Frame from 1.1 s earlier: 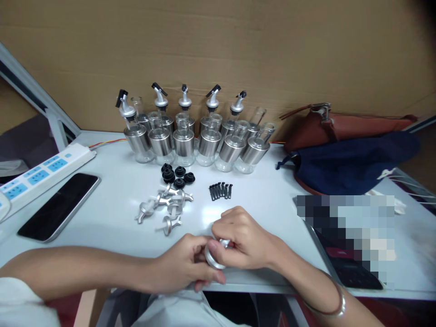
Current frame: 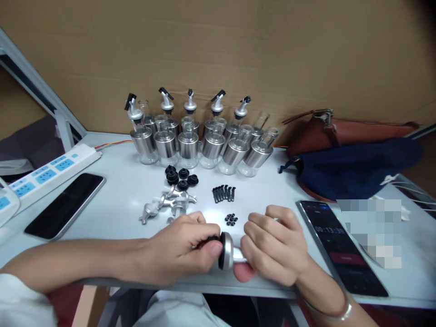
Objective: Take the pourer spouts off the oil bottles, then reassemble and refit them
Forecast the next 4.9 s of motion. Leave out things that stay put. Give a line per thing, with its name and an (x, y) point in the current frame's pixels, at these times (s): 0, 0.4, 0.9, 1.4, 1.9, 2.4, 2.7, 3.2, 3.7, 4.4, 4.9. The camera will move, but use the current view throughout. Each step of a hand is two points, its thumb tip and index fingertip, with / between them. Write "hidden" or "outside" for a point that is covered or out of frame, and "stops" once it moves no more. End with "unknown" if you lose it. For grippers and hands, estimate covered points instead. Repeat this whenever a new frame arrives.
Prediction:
silver pourer spout: (230, 253) (224, 233) (217, 220) (236, 180) (226, 190) (218, 194) (196, 216) (187, 213) stops
black ribbed stopper: (217, 247) (210, 234) (204, 220) (182, 161) (191, 167) (201, 170) (201, 170) (201, 170) (201, 171) (192, 173) (192, 173)
left hand: (231, 241)/(198, 254) (222, 245)/(196, 232) (204, 227)/(187, 216) (180, 165)/(176, 160) (181, 167)/(184, 162) (188, 176)/(193, 173) (192, 182)/(196, 180) (192, 181)/(193, 182) (222, 284)/(229, 249) (210, 275)/(218, 275) (201, 224)/(204, 222)
right hand: (234, 271)/(239, 248) (240, 231)/(241, 247) (231, 222)/(235, 244) (248, 189)/(244, 179) (237, 196)/(235, 192) (226, 200)/(228, 201) (204, 238)/(202, 225) (214, 200)/(209, 201) (208, 171)/(199, 168) (204, 182)/(198, 187) (225, 251)/(218, 259)

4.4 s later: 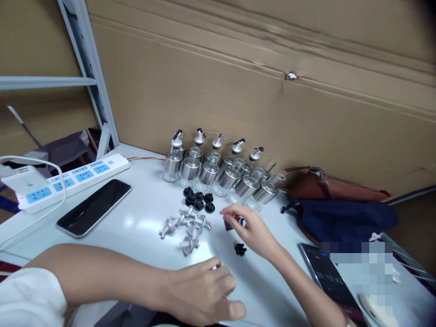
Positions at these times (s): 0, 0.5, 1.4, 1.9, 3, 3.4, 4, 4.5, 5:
silver pourer spout: (255, 155) (255, 155) (255, 155) (254, 155) (273, 170) (263, 171) (263, 167) (270, 170) (263, 185)
black flip lever: (260, 149) (260, 149) (260, 149) (260, 150) (280, 164) (270, 166) (272, 161) (281, 170) (275, 188)
left hand: (224, 303)/(231, 304) (214, 249)/(217, 248) outside/(242, 314) outside/(230, 326) outside/(231, 321) (219, 326)/(226, 317) (227, 319)/(236, 313) outside/(228, 318) outside/(254, 313)
right hand: (225, 208)/(219, 212) (241, 277)/(235, 284) (282, 201)/(279, 196) (254, 156)/(259, 148) (266, 167)/(268, 161) (255, 170)/(258, 167) (260, 165)/(258, 168) (267, 170)/(268, 164) (258, 190)/(265, 182)

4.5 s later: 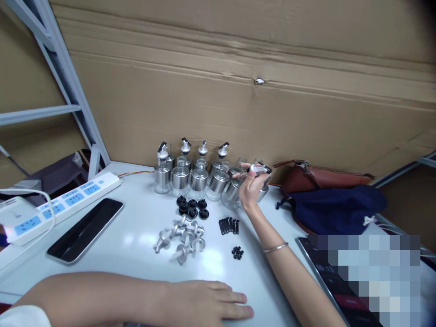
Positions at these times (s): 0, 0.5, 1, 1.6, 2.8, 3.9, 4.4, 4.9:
silver pourer spout: (255, 170) (246, 185) (220, 249) (222, 254) (217, 268) (222, 285) (222, 276) (223, 269)
black ribbed stopper: hidden hidden (226, 246) (228, 246) (226, 251) (223, 269) hidden hidden
black flip lever: (265, 168) (257, 187) (224, 235) (232, 243) (227, 258) (243, 231) (242, 227) (243, 225)
small black nozzle cap: hidden hidden hidden hidden hidden (225, 267) (223, 254) (227, 250)
left hand: outside outside/(253, 319) (225, 258)/(234, 278) (235, 266)/(227, 290) (241, 283)/(223, 292) (237, 305)/(227, 289) (244, 298)/(228, 280) (241, 285)/(226, 271)
right hand: (252, 170)/(253, 164) (241, 191)/(247, 182) (227, 254)/(221, 230) (222, 253)/(231, 245) (225, 266)/(221, 259) (249, 236)/(245, 236) (247, 232)/(243, 234) (227, 240)/(235, 254)

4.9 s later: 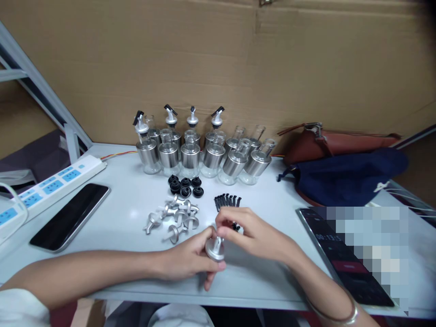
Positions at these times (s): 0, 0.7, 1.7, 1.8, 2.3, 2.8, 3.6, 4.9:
small black nozzle cap: (219, 231) (236, 208) (236, 224) (236, 225) hidden hidden hidden hidden
left hand: (233, 267)/(219, 250) (233, 272)/(223, 260) (234, 267)/(223, 257) stops
right hand: (218, 221)/(228, 233) (239, 209)/(237, 211) (248, 227)/(237, 228) (248, 227)/(236, 229) (241, 241)/(229, 225) (238, 235)/(228, 231) (249, 227)/(233, 227) (238, 238)/(225, 235)

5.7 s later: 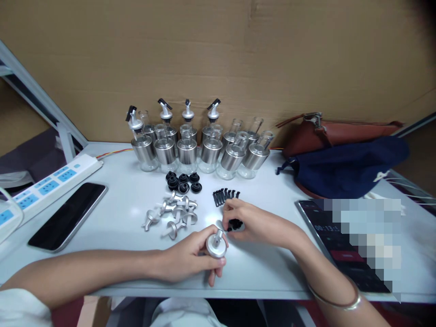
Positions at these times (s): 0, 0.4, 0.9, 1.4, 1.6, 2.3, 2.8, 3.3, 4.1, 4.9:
silver pourer spout: (216, 244) (216, 244) (217, 238) (218, 224) (211, 217) (215, 222) (218, 229) (226, 210) (207, 218) (191, 245)
black ribbed stopper: hidden hidden hidden (212, 226) (205, 218) (205, 223) (209, 230) (194, 176) (183, 176) (183, 178)
left hand: (232, 263)/(222, 250) (232, 263)/(221, 250) (235, 258)/(221, 257) (218, 216)/(207, 243) (211, 201)/(197, 230) (211, 228)/(193, 227) (208, 239)/(201, 226) (186, 179)/(191, 172) (182, 175)/(183, 173) (179, 176)/(185, 175)
right hand: (232, 232)/(226, 233) (239, 229)/(229, 229) (219, 241)/(217, 235) (222, 228)/(219, 228) (214, 219)/(213, 223) (225, 221)/(225, 229) (223, 217)/(236, 246) (236, 205)/(234, 228) (212, 219)/(209, 220) (204, 250)/(194, 246)

